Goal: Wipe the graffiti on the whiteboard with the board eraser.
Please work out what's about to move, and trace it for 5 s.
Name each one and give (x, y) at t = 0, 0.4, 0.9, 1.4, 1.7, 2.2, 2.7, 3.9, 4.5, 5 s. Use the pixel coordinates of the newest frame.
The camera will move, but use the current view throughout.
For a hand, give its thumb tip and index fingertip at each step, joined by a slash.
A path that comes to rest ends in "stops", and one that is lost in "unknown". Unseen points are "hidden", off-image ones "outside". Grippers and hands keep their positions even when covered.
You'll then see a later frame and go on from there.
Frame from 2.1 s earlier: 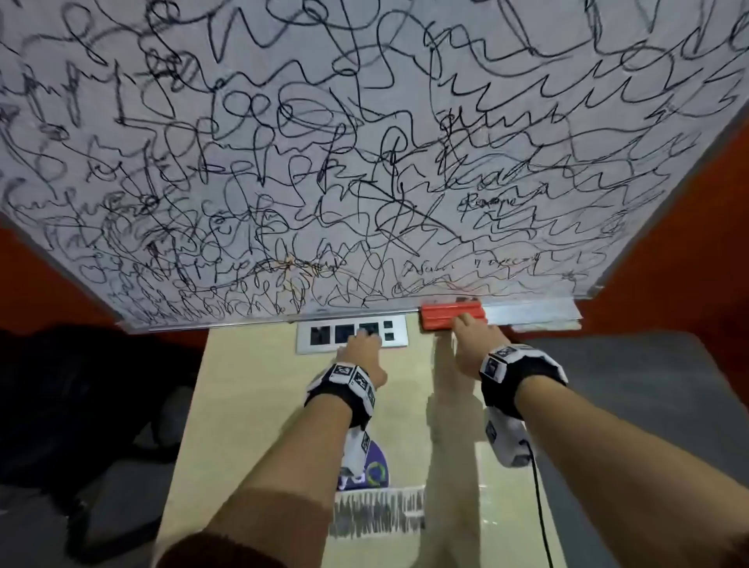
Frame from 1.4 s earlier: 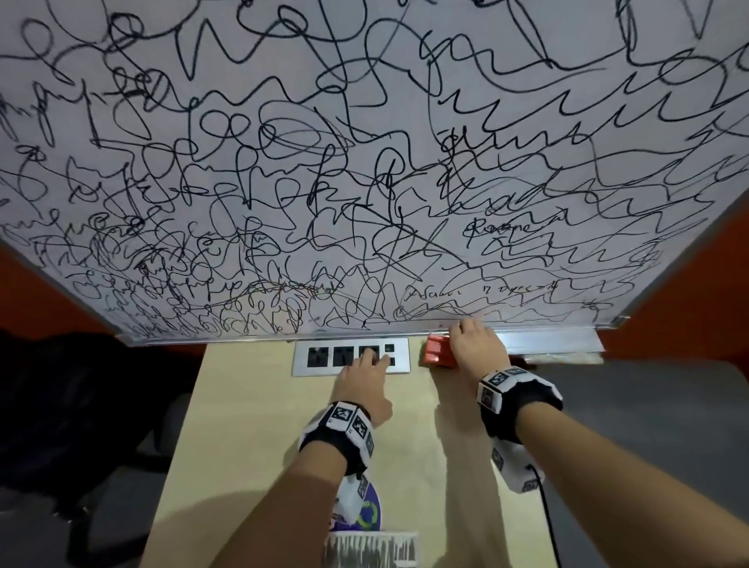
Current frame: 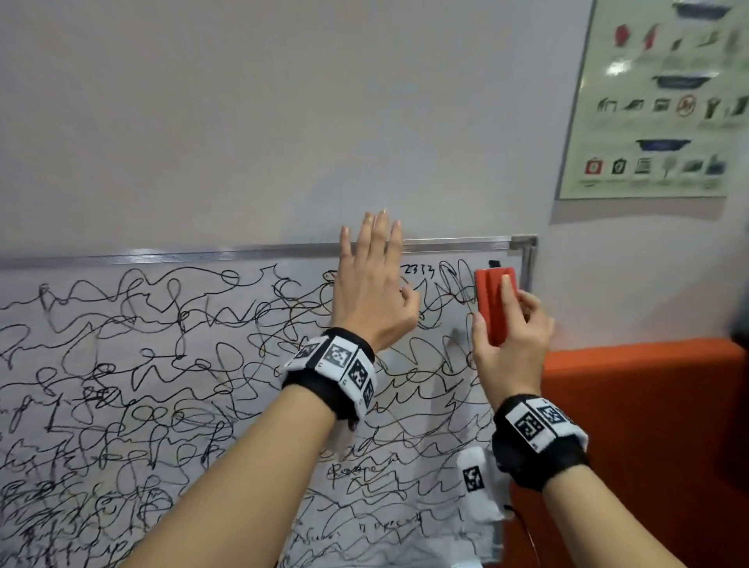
red board eraser: (497, 305) (509, 292) (510, 293) (509, 312) (514, 312) (507, 311) (500, 308) (493, 320) (486, 304) (486, 293)
left hand: (410, 288)/(397, 220) (417, 294)/(400, 236) (415, 299)/(399, 237) (411, 299)/(399, 235) (412, 282)/(398, 234) (411, 279)/(396, 234) (411, 279)/(396, 232) (405, 281)/(395, 236) (397, 281)/(387, 237) (396, 281)/(384, 235)
right hand: (477, 316)/(509, 277) (492, 303)/(519, 270) (496, 304)/(523, 271) (493, 326)/(516, 290) (500, 327)/(522, 290) (494, 327)/(513, 291) (485, 323)/(504, 286) (482, 338)/(496, 299) (476, 321)/(491, 283) (474, 310)/(490, 273)

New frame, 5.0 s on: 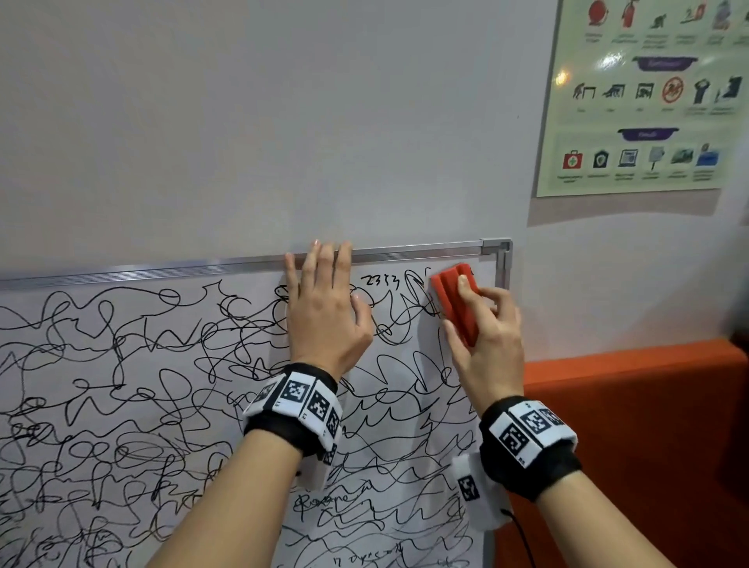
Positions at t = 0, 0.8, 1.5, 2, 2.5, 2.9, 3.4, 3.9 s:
red board eraser: (458, 303) (457, 326) (459, 328) (455, 302) (433, 301) (429, 298) (432, 299) (440, 302)
left hand: (357, 295)/(343, 243) (356, 295)/(344, 246) (356, 298)/(345, 246) (327, 288)/(322, 249) (323, 288)/(312, 250) stops
right hand: (446, 323)/(462, 281) (451, 347)/(457, 308) (461, 350)/(458, 312) (457, 328)/(455, 288) (430, 322)/(435, 285) (425, 318)/(431, 281) (427, 320)/(434, 285) (432, 324)/(442, 290)

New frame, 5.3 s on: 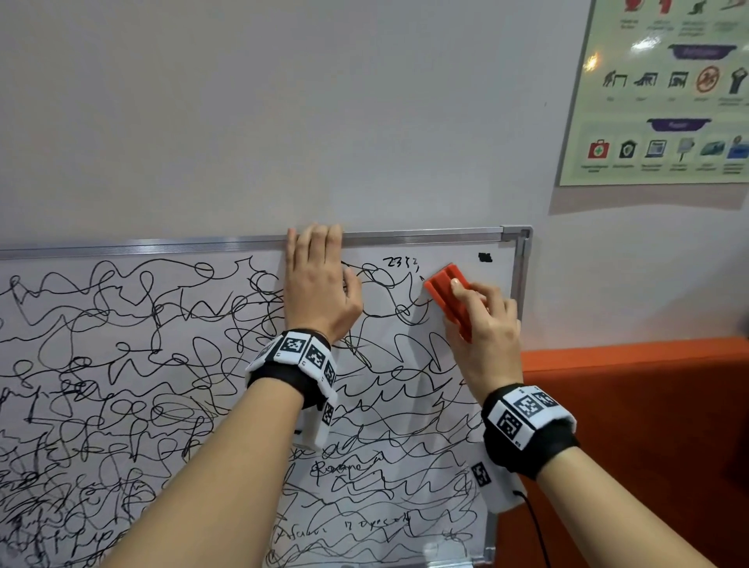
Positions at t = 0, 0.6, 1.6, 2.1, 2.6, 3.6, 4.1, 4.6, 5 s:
red board eraser: (454, 301) (447, 300) (428, 284) (436, 280) (409, 279) (412, 283) (406, 285) (388, 288) (407, 309)
left hand: (347, 270)/(336, 230) (347, 269)/(337, 229) (311, 266)/(303, 235) (305, 265)/(295, 235) (305, 257)/(294, 235) (309, 262)/(294, 235) (306, 266)/(295, 234) (301, 263)/(295, 232) (298, 266)/(296, 231)
right hand: (450, 322)/(455, 287) (443, 319)/(449, 285) (425, 302)/(430, 268) (431, 299)/(434, 263) (408, 305)/(408, 266) (414, 308)/(410, 269) (404, 308)/(404, 272) (390, 314)/(386, 277) (409, 334)/(405, 297)

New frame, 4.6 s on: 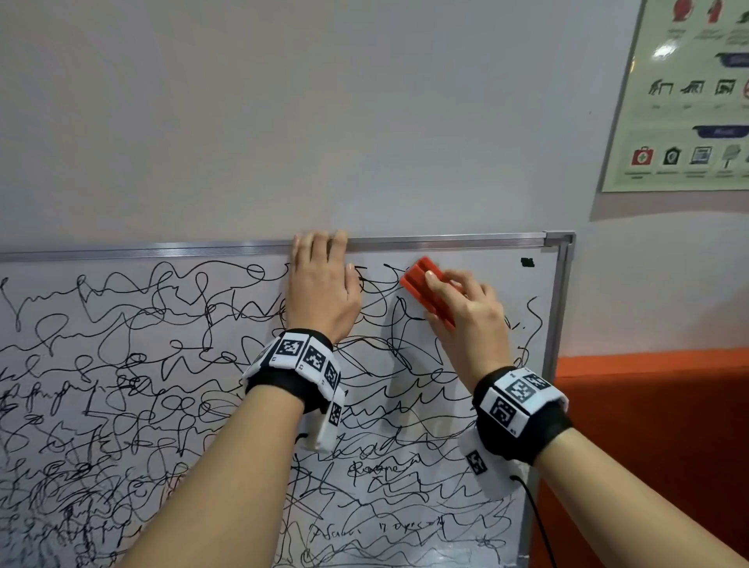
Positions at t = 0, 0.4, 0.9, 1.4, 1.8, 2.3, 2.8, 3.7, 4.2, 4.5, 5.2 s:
red board eraser: (431, 292) (448, 312) (437, 284) (420, 304) (432, 290) (395, 297) (414, 302) (385, 308) (383, 303) (377, 306) (361, 289)
left hand: (348, 266)/(341, 236) (344, 269)/(342, 235) (342, 270)/(342, 236) (340, 269)/(343, 235) (323, 266)/(323, 238) (317, 269)/(307, 238) (315, 267)/(307, 236) (311, 270)/(307, 237) (306, 287)/(307, 238) stops
right hand: (431, 317)/(430, 280) (449, 338)/(447, 300) (435, 312)/(436, 273) (424, 333)/(417, 296) (435, 316)/(430, 278) (398, 322)/(391, 287) (417, 329)/(412, 293) (394, 333)/(381, 300) (391, 328)/(382, 293) (387, 331)/(374, 297) (366, 318)/(365, 279)

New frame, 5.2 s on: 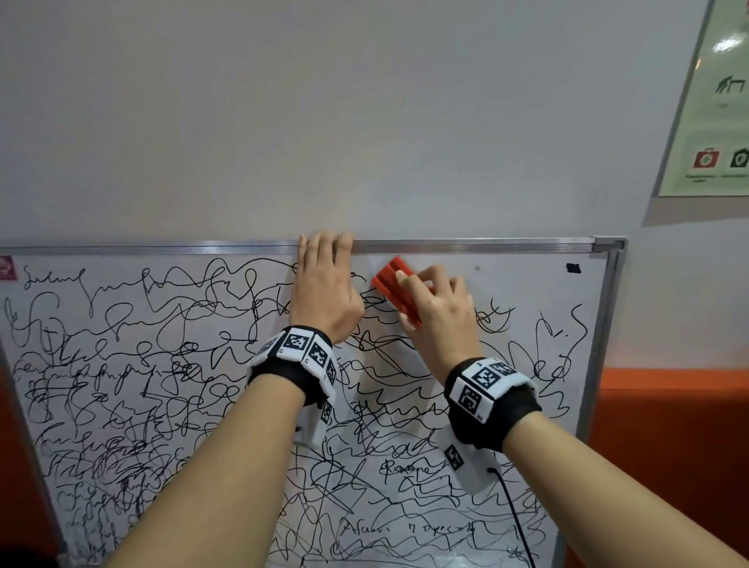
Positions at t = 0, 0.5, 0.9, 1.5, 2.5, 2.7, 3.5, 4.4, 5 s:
red board eraser: (400, 289) (413, 296) (409, 305) (409, 303) (394, 313) (391, 318) (392, 305) (383, 308) (363, 290)
left hand: (349, 289)/(348, 241) (348, 289)/(350, 242) (327, 286)/(330, 243) (336, 267)/(327, 238) (305, 276)/(286, 240) (303, 278)/(284, 239) (307, 278)/(285, 239) (303, 275)/(283, 236) (292, 283)/(284, 237)
right hand: (403, 318)/(405, 280) (415, 324)/(416, 285) (417, 330)/(410, 297) (410, 328)/(410, 293) (393, 342)/(393, 303) (390, 346)/(391, 308) (386, 329)/(394, 295) (387, 332)/(381, 298) (360, 319)/(364, 280)

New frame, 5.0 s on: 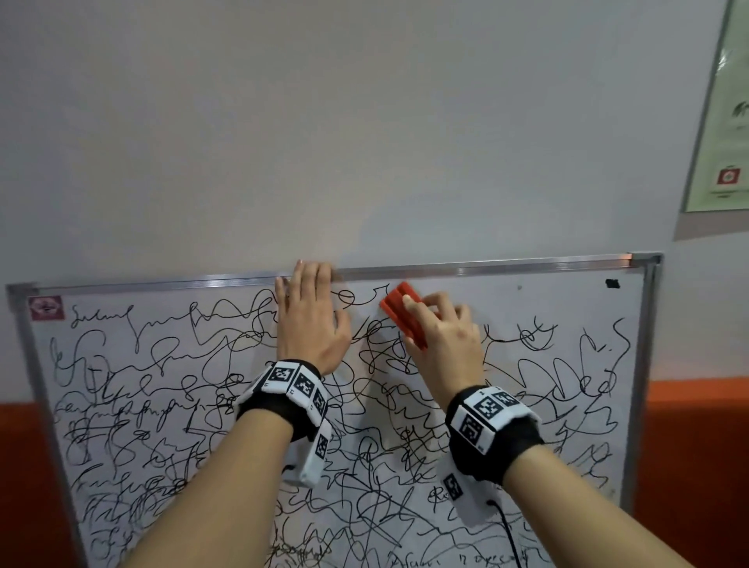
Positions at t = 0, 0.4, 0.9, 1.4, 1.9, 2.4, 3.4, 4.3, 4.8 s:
red board eraser: (407, 314) (425, 318) (405, 312) (401, 312) (416, 327) (411, 348) (381, 321) (366, 328) (360, 312)
left hand: (340, 311)/(327, 266) (336, 309)/(331, 266) (331, 312)/(332, 267) (326, 309)/(332, 266) (327, 308)/(331, 267) (330, 311)/(330, 268) (298, 316)/(299, 267) stops
right hand: (405, 343)/(409, 304) (412, 338)/(427, 305) (393, 330)/(410, 296) (390, 331)/(402, 298) (406, 347)/(417, 316) (403, 370)/(412, 337) (375, 344)/(382, 313) (362, 352)/(368, 318) (358, 336)/(363, 299)

